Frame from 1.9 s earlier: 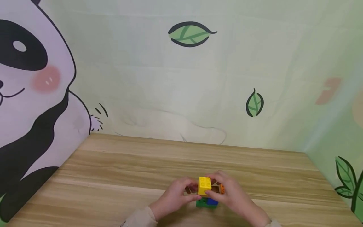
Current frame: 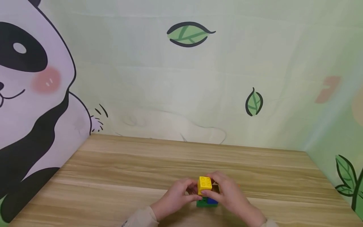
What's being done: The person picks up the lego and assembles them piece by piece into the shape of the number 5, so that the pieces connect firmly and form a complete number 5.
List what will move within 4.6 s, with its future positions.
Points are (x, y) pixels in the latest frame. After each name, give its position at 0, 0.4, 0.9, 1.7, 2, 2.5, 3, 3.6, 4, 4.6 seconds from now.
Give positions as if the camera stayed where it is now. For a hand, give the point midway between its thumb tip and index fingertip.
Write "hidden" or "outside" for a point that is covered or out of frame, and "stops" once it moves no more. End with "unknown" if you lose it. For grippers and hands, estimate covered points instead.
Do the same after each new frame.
left hand: (198, 187) (199, 188) (199, 187) (198, 188) (199, 187) (200, 184) (200, 179) stops
right hand: (198, 180) (197, 180) (197, 182) (198, 179) (201, 175) (204, 173) (213, 168) (220, 172) (222, 177) (224, 182)

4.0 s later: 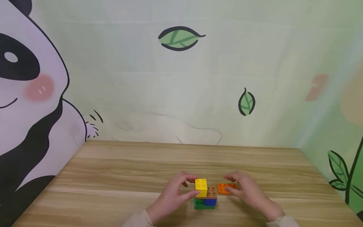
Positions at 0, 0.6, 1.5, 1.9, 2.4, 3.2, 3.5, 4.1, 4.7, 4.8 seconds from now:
flat orange lego plate: (227, 189) (230, 187) (231, 184) (232, 179) (233, 174) (229, 174) (225, 178) (217, 180) (215, 183) (214, 183)
right hand: (219, 178) (221, 182) (221, 179) (222, 175) (220, 170) (212, 169) (207, 172) (200, 175) stops

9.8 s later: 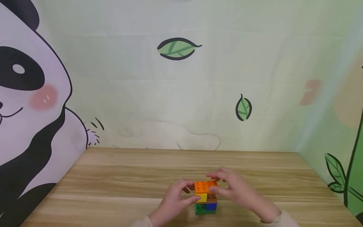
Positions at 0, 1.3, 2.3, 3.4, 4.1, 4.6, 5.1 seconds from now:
yellow square lego brick: (201, 197) (201, 198) (200, 197) (198, 194) (197, 194) (196, 192) (196, 191)
flat orange lego plate: (206, 187) (206, 187) (206, 187) (204, 183) (202, 183) stops
right hand: (202, 178) (213, 188) (207, 192) stops

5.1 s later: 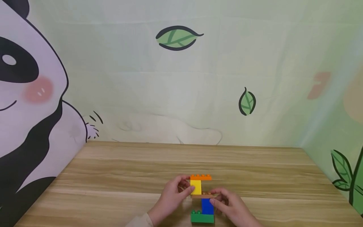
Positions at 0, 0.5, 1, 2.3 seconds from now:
flat orange lego plate: (201, 178) (201, 178) (200, 181) (200, 188)
right hand: (205, 188) (205, 189) (204, 191) (202, 196)

